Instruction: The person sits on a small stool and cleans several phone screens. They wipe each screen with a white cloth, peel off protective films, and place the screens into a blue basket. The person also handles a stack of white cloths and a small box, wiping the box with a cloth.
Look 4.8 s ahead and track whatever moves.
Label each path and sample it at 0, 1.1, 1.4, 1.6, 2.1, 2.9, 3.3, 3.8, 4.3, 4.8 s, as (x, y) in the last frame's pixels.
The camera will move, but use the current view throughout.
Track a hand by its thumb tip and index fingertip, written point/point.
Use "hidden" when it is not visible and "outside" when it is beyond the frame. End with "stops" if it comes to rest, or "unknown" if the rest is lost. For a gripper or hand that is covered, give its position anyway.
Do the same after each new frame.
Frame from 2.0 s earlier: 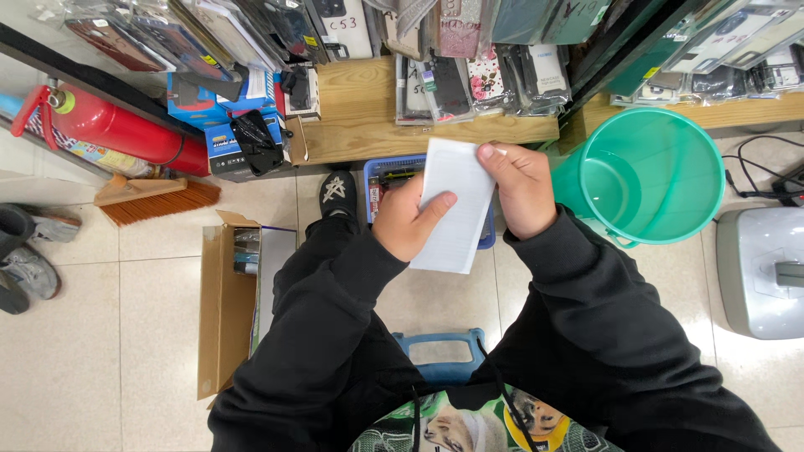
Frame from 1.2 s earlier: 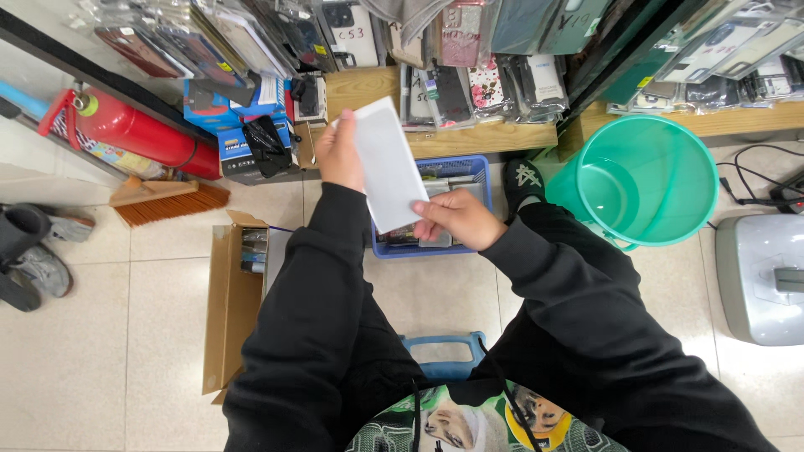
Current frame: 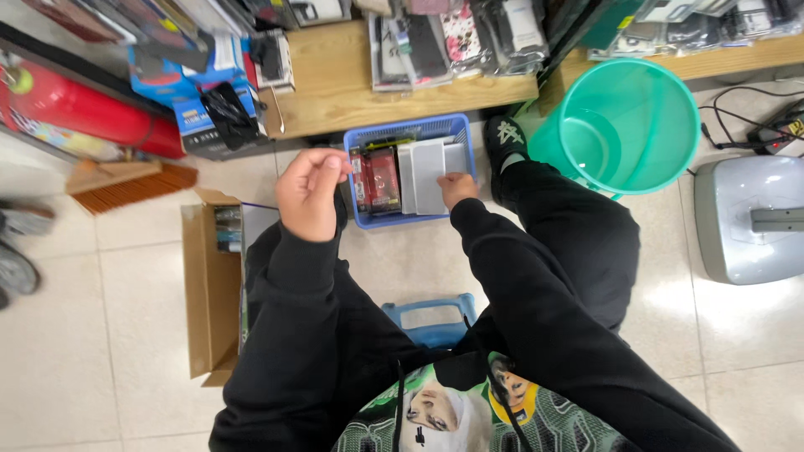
white paper sleeve: (457, 163) (457, 163) (457, 163) (457, 163) (457, 163) (449, 164) (445, 157) (444, 162) (449, 91) (404, 175)
left hand: (336, 156)/(342, 154) (347, 160)/(359, 166) (353, 161)/(365, 167) (356, 161)/(367, 169) (361, 159)/(373, 166) (376, 160)/(386, 166) (380, 159)/(389, 166) (380, 154)/(389, 162) (357, 153)/(361, 145) (422, 161)/(406, 153)
right hand: (439, 179)/(443, 178) (438, 190)/(458, 174) (439, 190)/(455, 180) (440, 189)/(456, 176) (439, 189)/(461, 170) (441, 187)/(463, 174) (439, 163)/(446, 139) (444, 145)/(451, 126) (474, 58)/(472, 55) (433, 132)/(434, 130)

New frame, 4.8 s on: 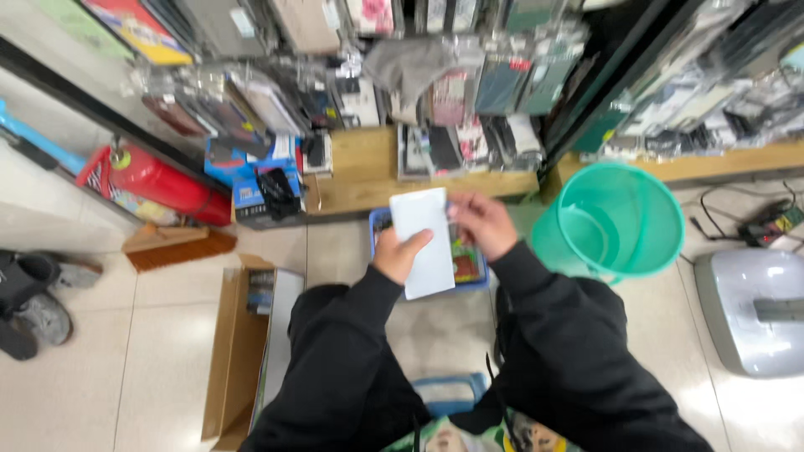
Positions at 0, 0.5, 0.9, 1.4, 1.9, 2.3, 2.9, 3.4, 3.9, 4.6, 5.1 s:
white paper sleeve: (423, 242) (421, 229) (422, 239) (431, 210) (442, 218) (467, 229) (475, 255) (462, 248) (441, 237) (404, 213) (404, 213)
dark glass screen protector with pale backing: hidden hidden hidden (431, 204) (444, 208) (469, 222) (501, 192) (463, 252) (443, 240) (410, 214) (411, 214)
left hand: (439, 232)/(425, 226) (433, 226)/(424, 226) (392, 206)/(452, 205) (405, 186)/(468, 195) (415, 193)/(473, 202) (431, 206)/(507, 234) (453, 227)/(518, 252) (432, 227)/(494, 237) (413, 214)/(464, 212) (374, 192)/(433, 184) (369, 190)/(432, 185)
right hand: (449, 210)/(450, 208) (426, 270)/(433, 281) (420, 287)/(427, 302) (436, 255)/(436, 245) (492, 183)/(458, 155) (511, 189)/(454, 150) (536, 142)/(502, 134) (498, 204)/(462, 190) (464, 222)/(456, 170) (424, 281)/(399, 241) (427, 289)/(398, 255)

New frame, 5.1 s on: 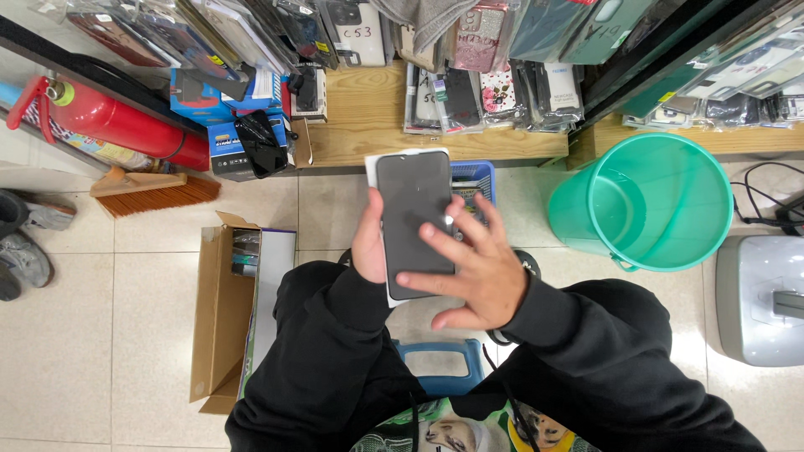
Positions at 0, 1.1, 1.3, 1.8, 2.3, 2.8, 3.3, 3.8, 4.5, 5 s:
white paper sleeve: (408, 231) (411, 232) (432, 246) (443, 251) (410, 232) (443, 253) (436, 247) (431, 246) (390, 218) (373, 205)
dark glass screen protector with pale backing: (417, 225) (421, 228) (441, 242) (452, 256) (421, 225) (455, 258) (446, 249) (446, 243) (403, 228) (381, 215)
left hand: (364, 187)/(448, 188) (384, 190)/(455, 193) (405, 200)/(471, 209) (426, 205)/(487, 244) (375, 176)/(453, 179) (443, 219)/(482, 231) (426, 226)/(471, 213) (415, 211)/(469, 207) (353, 190)/(385, 172) (321, 176)/(397, 158)
right hand: (432, 334)/(397, 285) (422, 327)/(389, 283) (441, 294)/(413, 244) (495, 246)/(483, 173) (419, 325)/(386, 280) (462, 266)/(447, 203) (477, 244)/(474, 174) (494, 244)/(482, 166) (457, 282)/(437, 209) (452, 304)/(425, 232)

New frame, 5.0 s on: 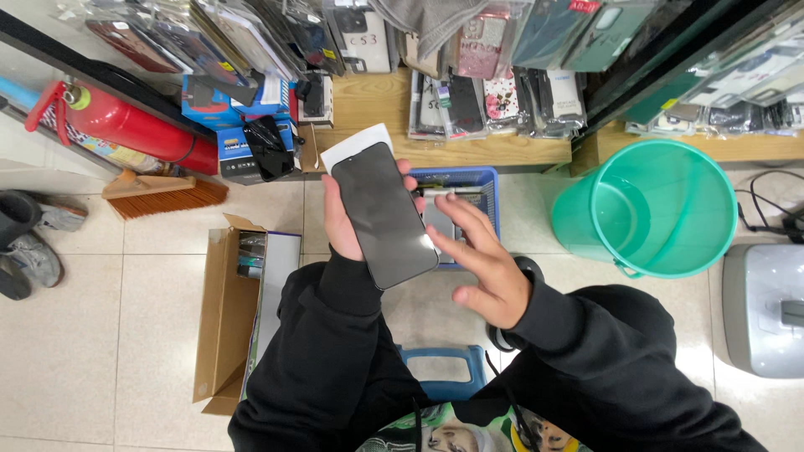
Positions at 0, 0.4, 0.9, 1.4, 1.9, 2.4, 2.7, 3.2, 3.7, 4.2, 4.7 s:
white paper sleeve: (377, 206) (372, 199) (382, 205) (373, 201) (376, 203) (387, 207) (390, 206) (424, 218) (452, 236) (445, 231) (459, 230)
dark glass screen protector with pale backing: (384, 216) (382, 204) (390, 201) (378, 197) (383, 198) (398, 202) (408, 204) (447, 226) (471, 237) (468, 234) (477, 223)
left hand: (327, 177)/(401, 160) (316, 178)/(377, 151) (340, 181)/(398, 154) (333, 182)/(386, 156) (337, 181)/(397, 158) (358, 184)/(413, 165) (380, 184)/(405, 165) (440, 225)/(430, 169) (487, 282)/(462, 172) (478, 277)/(460, 179) (493, 272)/(469, 185)
right hand: (452, 301)/(427, 231) (438, 326)/(412, 269) (449, 311)/(423, 260) (469, 285)/(444, 229) (464, 292)/(442, 239) (450, 308)/(428, 257) (447, 319)/(421, 272) (468, 287)/(436, 242) (504, 252)/(481, 192) (512, 198)/(512, 173) (496, 219)/(502, 160)

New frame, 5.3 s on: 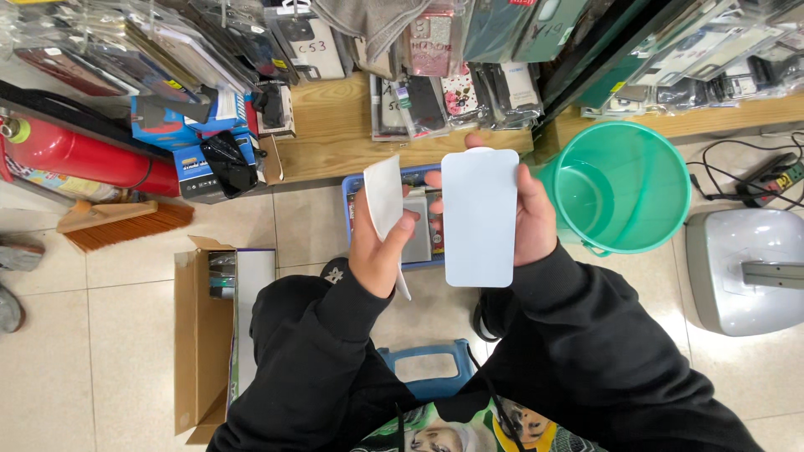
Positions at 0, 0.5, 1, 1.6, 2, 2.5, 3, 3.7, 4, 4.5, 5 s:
white paper sleeve: (387, 217) (389, 218) (394, 219) (398, 241) (377, 251) (430, 269) (432, 248) (436, 239) (440, 242) (449, 274) (453, 280)
dark glass screen protector with pale backing: (480, 217) (476, 220) (472, 220) (417, 219) (389, 234) (455, 267) (494, 225) (521, 206) (527, 200) (538, 184) (528, 191)
left hand: (408, 217)/(384, 179) (409, 219)/(386, 178) (414, 218)/(390, 176) (392, 215)/(436, 195) (343, 213)/(431, 228) (425, 236)/(491, 269) (430, 226)/(427, 250) (432, 234)/(397, 251) (439, 242)/(415, 252) (454, 270)/(435, 271) (458, 277)/(446, 276)
right hand: (523, 164)/(463, 136) (518, 164)/(464, 139) (518, 177)/(464, 143) (475, 190)/(468, 145) (464, 191)/(442, 168) (502, 241)/(450, 166) (542, 176)/(487, 131) (574, 161)/(512, 116) (586, 150)/(525, 104) (601, 137)/(543, 100) (589, 139)/(523, 111)

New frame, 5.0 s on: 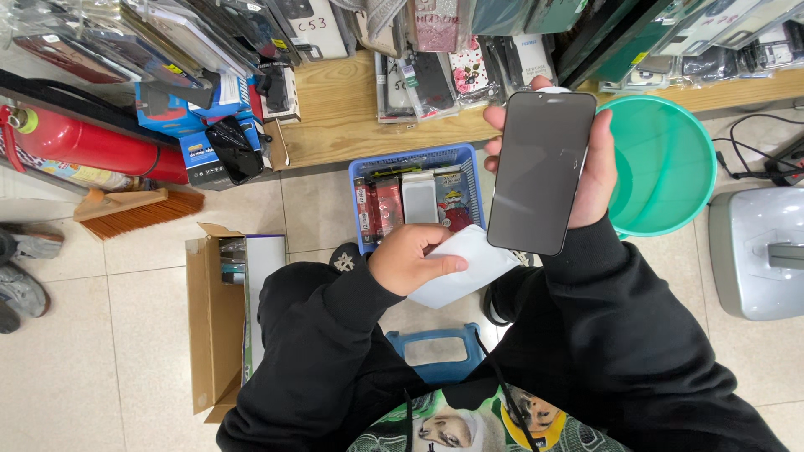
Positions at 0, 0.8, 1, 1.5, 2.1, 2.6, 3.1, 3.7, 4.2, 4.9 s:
white paper sleeve: (461, 266) (458, 261) (475, 285) (459, 250) (428, 225) (392, 217) (445, 220) (428, 246) (389, 191) (422, 185)
dark glass screen protector with pale backing: (540, 172) (538, 174) (517, 180) (459, 230) hidden hidden hidden hidden hidden hidden
left hand: (467, 263)/(454, 261) (463, 253)/(452, 256) (481, 270)/(483, 267) (464, 221)/(446, 242) (423, 195)/(416, 221) (310, 157)/(336, 148) (425, 202)/(423, 220) (418, 190)/(417, 218) (335, 135)/(362, 141) (393, 182)/(388, 169)
right hand: (608, 114)/(536, 85) (599, 114)/(528, 88) (576, 121)/(515, 85) (504, 162)/(457, 149) (450, 203)/(440, 179) (397, 276)/(402, 288) (452, 186)/(454, 210) (450, 182)/(448, 196) (419, 220)/(420, 231) (431, 210)/(433, 203)

